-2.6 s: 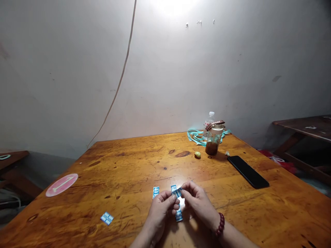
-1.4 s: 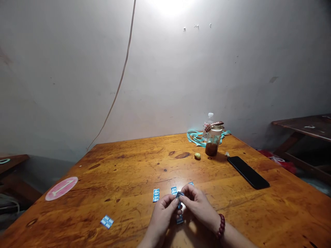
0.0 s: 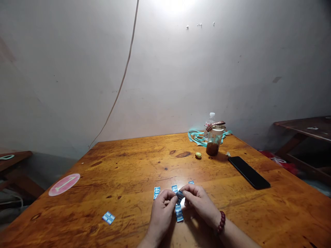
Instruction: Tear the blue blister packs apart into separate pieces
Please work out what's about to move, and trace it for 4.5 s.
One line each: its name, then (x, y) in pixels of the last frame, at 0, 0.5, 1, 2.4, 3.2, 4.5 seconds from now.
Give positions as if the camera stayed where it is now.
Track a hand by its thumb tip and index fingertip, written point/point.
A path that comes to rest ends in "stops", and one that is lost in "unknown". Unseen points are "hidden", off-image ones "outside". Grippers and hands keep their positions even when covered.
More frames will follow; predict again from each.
stack of blue blister pack pieces: (180, 196) (179, 196) (178, 199) (179, 196) (190, 190) (200, 208)
left hand: (179, 196)/(179, 200) (179, 196)/(180, 199) (175, 193)/(177, 195) (176, 194)/(180, 195) (174, 192)/(177, 191) (177, 195)/(179, 203)
right hand: (183, 192)/(180, 194) (181, 196)/(178, 198) (182, 195)/(180, 196) (184, 193)/(182, 192) (191, 188)/(193, 190) (194, 183)/(199, 192)

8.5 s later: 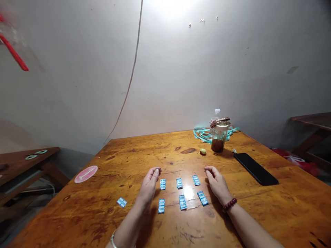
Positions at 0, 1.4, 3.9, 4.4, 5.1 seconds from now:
stack of blue blister pack pieces: (203, 198) (183, 202) hidden hidden hidden
stack of blue blister pack pieces: (162, 184) (168, 188) hidden hidden hidden
stack of blue blister pack pieces: (196, 180) (181, 182) hidden hidden hidden
stack of blue blister pack pieces: (183, 202) (174, 205) hidden hidden hidden
stack of blue blister pack pieces: (161, 206) (168, 206) hidden hidden hidden
left hand: (158, 171)/(161, 170) (170, 197)/(172, 184) (162, 187)/(166, 188) (162, 187)/(166, 187) (175, 201)/(176, 190)
right hand: (207, 171)/(204, 170) (185, 193)/(181, 189) unknown

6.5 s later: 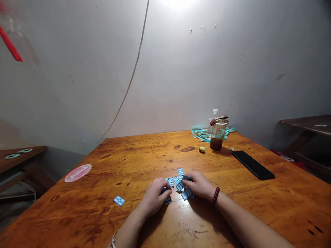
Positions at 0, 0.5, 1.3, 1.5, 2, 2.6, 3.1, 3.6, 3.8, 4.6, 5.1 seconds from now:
left hand: (170, 192)/(172, 193) (168, 184)/(170, 186) (165, 178)/(165, 179) (161, 175)/(160, 178) (147, 169)/(148, 181) (137, 170)/(155, 165) (171, 183)/(163, 164) (167, 180)/(158, 163) (167, 184)/(169, 169) (200, 220)/(205, 201) unknown
right hand: (184, 182)/(187, 188) (191, 175)/(189, 170) (183, 175)/(189, 184) (187, 169)/(191, 178) (186, 171)/(189, 180) (186, 171)/(190, 180) (186, 171)/(189, 180) (186, 172)/(189, 181) (186, 172)/(188, 180) (178, 211)/(191, 211) (175, 204)/(187, 208)

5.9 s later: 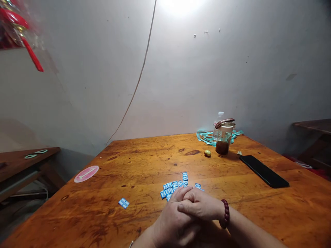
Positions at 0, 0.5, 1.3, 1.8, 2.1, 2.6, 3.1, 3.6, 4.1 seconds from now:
left hand: (197, 227)/(211, 214) (200, 223)/(209, 215) (197, 218)/(206, 216) (196, 217)/(207, 216) (201, 225)/(208, 217) (203, 224)/(212, 217) (200, 226)/(209, 219) (173, 187)/(176, 178) (175, 192)/(175, 186)
right hand: (180, 206)/(196, 210) (180, 206)/(188, 210) (177, 194)/(183, 207) (178, 198)/(190, 208) unknown

